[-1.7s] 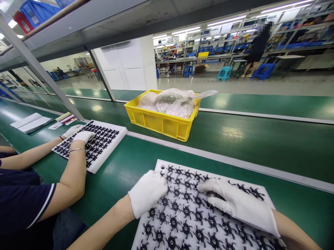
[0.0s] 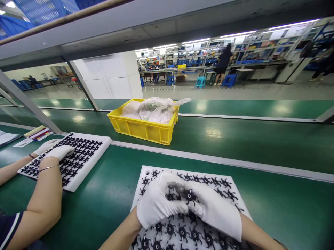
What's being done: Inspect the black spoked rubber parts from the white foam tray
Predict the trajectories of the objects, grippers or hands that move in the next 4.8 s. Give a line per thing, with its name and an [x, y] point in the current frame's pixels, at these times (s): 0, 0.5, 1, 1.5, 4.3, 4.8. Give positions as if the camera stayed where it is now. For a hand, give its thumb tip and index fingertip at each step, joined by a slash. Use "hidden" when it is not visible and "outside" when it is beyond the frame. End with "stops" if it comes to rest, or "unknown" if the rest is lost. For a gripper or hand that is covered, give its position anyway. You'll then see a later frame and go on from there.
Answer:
black spoked rubber part: [189, 195] [185, 197] [187, 197] [187, 199] [187, 200] [182, 200]
left hand: [190, 206]/[185, 185] [191, 210]/[191, 192] [191, 212]/[190, 187] [189, 212]/[190, 191] [190, 217]/[189, 190] [184, 208]/[186, 186]

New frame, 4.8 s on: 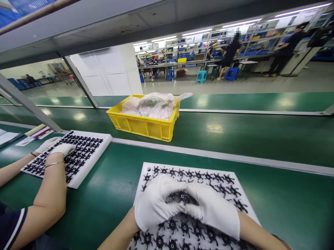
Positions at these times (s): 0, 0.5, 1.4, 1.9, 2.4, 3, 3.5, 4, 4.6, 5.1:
black spoked rubber part: [184, 198] [150, 187] [152, 190] hidden hidden hidden hidden hidden hidden hidden
black spoked rubber part: hidden [162, 191] [162, 191] [162, 191] [162, 191] [162, 191] [162, 191] [162, 191] [171, 185] [182, 194]
left hand: [187, 206]/[189, 184] [148, 190]/[153, 177] [139, 197]/[153, 184] [151, 194]/[159, 186] [160, 193]/[160, 188] [158, 194]/[155, 194] [155, 189]/[155, 195] [158, 188]/[156, 194] [156, 181]/[160, 184] [178, 188]/[178, 180]
right hand: [180, 202]/[177, 196] [181, 194]/[177, 194] [181, 195]/[178, 198] [181, 196]/[179, 199] [181, 196]/[177, 197] [181, 196]/[177, 197] [181, 196]/[178, 198] [182, 196]/[178, 197] [182, 196]/[176, 189] [181, 199]/[179, 196]

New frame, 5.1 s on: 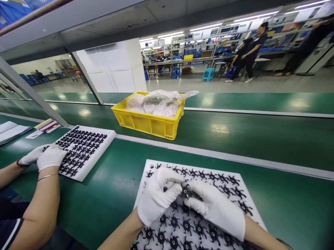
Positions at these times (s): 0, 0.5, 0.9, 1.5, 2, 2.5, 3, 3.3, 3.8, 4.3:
left hand: [182, 187]/[182, 179] [192, 212]/[189, 181] [193, 212]/[190, 186] [193, 213]/[191, 190] [192, 211]/[192, 185] [187, 203]/[192, 184] [185, 199]/[194, 186] [181, 194]/[191, 185] [189, 203]/[186, 178] [182, 195]/[185, 178]
right hand: [185, 198]/[183, 195] [187, 199]/[184, 200] [186, 200]/[184, 208] [185, 203]/[182, 207] [185, 204]/[184, 205] [184, 209]/[183, 202] [183, 210]/[186, 202] [187, 209]/[191, 202] [181, 200]/[198, 202] [187, 193]/[186, 192]

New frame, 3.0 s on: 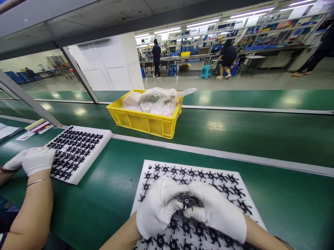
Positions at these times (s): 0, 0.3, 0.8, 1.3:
black spoked rubber part: [186, 201] [186, 199] [183, 194] [186, 193]
left hand: [185, 203]/[194, 189] [181, 198]/[191, 187] [189, 207]/[185, 180] [181, 198]/[184, 180]
right hand: [183, 214]/[185, 204] [187, 213]/[190, 204] [180, 203]/[198, 203] [187, 195]/[186, 193]

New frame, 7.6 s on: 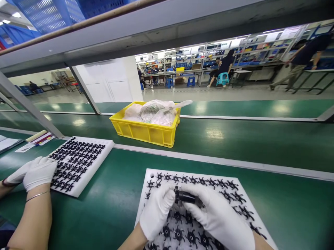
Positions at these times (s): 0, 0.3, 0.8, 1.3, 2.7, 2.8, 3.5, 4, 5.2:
black spoked rubber part: [186, 197] [186, 201] [189, 202] [189, 204] [186, 207] stops
left hand: [174, 188]/[181, 196] [180, 197]/[180, 200] [184, 202]/[182, 196] [189, 216]/[183, 195] [182, 210]/[181, 187] [182, 211]/[181, 187] [180, 210]/[181, 186] [180, 211]/[179, 187] [184, 213]/[179, 186]
right hand: [185, 201]/[178, 187] [186, 206]/[182, 193] [188, 209]/[186, 195] [189, 211]/[187, 195] [185, 218]/[177, 200] [185, 218]/[175, 197] [183, 217]/[174, 195] [185, 217]/[174, 197] [188, 220]/[177, 206]

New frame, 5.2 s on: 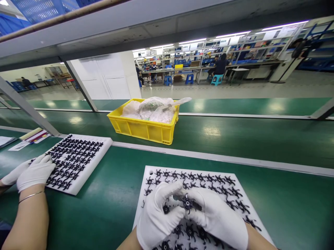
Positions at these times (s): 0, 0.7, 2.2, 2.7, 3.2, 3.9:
black spoked rubber part: [187, 203] [187, 207] [186, 205] [174, 188] [178, 194] hidden
left hand: [183, 208]/[179, 182] [184, 213]/[183, 187] [179, 207]/[185, 187] [176, 194]/[178, 177] [177, 199]/[185, 184] [170, 198]/[186, 195]

